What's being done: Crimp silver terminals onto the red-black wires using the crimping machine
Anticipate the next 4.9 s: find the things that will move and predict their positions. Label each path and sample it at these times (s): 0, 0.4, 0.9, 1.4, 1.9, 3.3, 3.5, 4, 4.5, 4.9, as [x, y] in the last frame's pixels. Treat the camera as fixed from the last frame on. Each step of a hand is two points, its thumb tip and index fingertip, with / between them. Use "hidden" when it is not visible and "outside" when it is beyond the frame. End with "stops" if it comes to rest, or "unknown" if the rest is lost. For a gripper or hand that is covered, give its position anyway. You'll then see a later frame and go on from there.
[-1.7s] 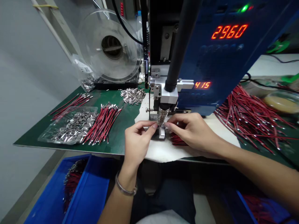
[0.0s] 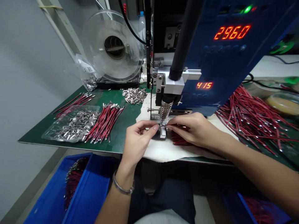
red-black wire: [178, 127] [178, 128] [178, 127] [178, 127] [178, 128] [179, 126] [179, 126] [180, 126] [181, 128] [159, 143]
silver terminal: [160, 126] [161, 126] [161, 126] [161, 126] [161, 126] [163, 126] [163, 126] [164, 126] [166, 127] [144, 137]
right hand: [171, 128]/[167, 129] [174, 127]/[166, 129] [174, 127]/[166, 129] [173, 127]/[167, 129] [173, 127]/[167, 129] [172, 127]/[168, 129] [172, 127]/[169, 129] [173, 128]/[169, 130] [176, 128]/[174, 131] [164, 148]/[157, 149]

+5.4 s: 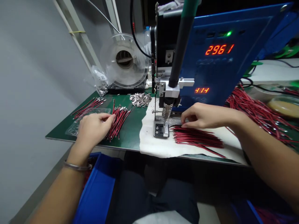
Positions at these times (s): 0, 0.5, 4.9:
left hand: [115, 117]/[113, 119] [102, 118]/[97, 118] unknown
right hand: [183, 126]/[185, 128] [181, 128]/[179, 131] [179, 125]/[177, 127]

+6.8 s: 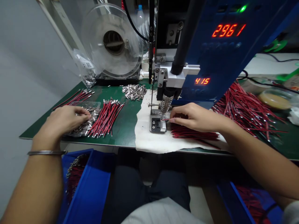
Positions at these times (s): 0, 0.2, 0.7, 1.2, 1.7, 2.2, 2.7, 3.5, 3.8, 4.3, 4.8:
silver terminal: hidden [87, 113] [145, 109] [158, 115] [158, 116] [158, 117] [160, 117] stops
left hand: [93, 117]/[89, 118] [88, 113]/[84, 115] [145, 110]/[145, 108] [157, 114]/[156, 114] [157, 116]/[155, 117] [157, 117]/[156, 117] [159, 118]/[157, 117] stops
right hand: [171, 121]/[170, 123] [171, 121]/[170, 122] [171, 119]/[170, 121] [170, 120]/[173, 123] [172, 120]/[176, 124] [169, 119]/[174, 123] [170, 118]/[175, 124] [169, 119]/[170, 123] stops

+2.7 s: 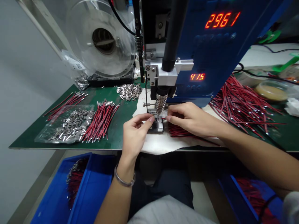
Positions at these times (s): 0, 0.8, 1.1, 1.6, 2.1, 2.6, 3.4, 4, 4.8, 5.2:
right hand: [166, 118]/[172, 123] [165, 118]/[167, 122] [165, 117]/[164, 120] [165, 117]/[166, 121] [165, 117]/[166, 121] [165, 117]/[168, 121] [165, 117]/[167, 121] [165, 117]/[166, 121] [169, 120]/[164, 121] [170, 120]/[164, 122]

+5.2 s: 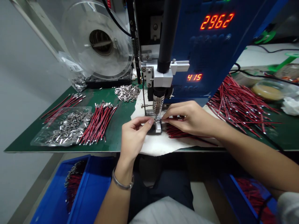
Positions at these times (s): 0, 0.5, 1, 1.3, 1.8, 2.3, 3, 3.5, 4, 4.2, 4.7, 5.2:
red-black wire: [173, 119] [173, 120] [173, 119] [173, 119] [173, 120] [172, 121] [104, 119] hidden hidden hidden hidden hidden
red-black wire: hidden hidden hidden hidden hidden hidden hidden hidden hidden hidden [174, 131] [174, 119]
silver terminal: [155, 120] [154, 120] [155, 121] [155, 121] [155, 121] [156, 120] [114, 109] hidden hidden hidden hidden hidden
left hand: [155, 120]/[153, 120] [152, 119]/[150, 120] [151, 119]/[149, 120] [150, 119]/[148, 120] [149, 117]/[148, 120] [137, 116]/[141, 121] [112, 117]/[110, 122] [100, 111]/[89, 112] [83, 125]/[75, 126] [84, 125]/[77, 125] [85, 123]/[81, 123] [84, 112]/[80, 110]
right hand: [168, 121]/[162, 123] [167, 121]/[162, 123] [167, 121]/[162, 123] [167, 121]/[163, 123] [167, 120]/[163, 123] [169, 120]/[165, 124] [179, 136]/[177, 136] [177, 130]/[177, 129] [181, 137]/[181, 139] [182, 137]/[186, 139] [181, 138]/[182, 139] [171, 122]/[166, 123]

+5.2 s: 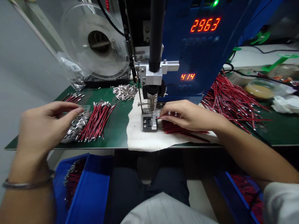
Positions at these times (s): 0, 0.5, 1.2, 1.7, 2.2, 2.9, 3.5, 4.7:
silver terminal: [84, 109] [140, 105] [149, 114] stops
left hand: [82, 110]/[79, 108] [138, 106]/[139, 106] [148, 115]/[147, 113] [150, 116]/[148, 115] stops
right hand: [165, 119]/[161, 120] [160, 116]/[158, 117] stops

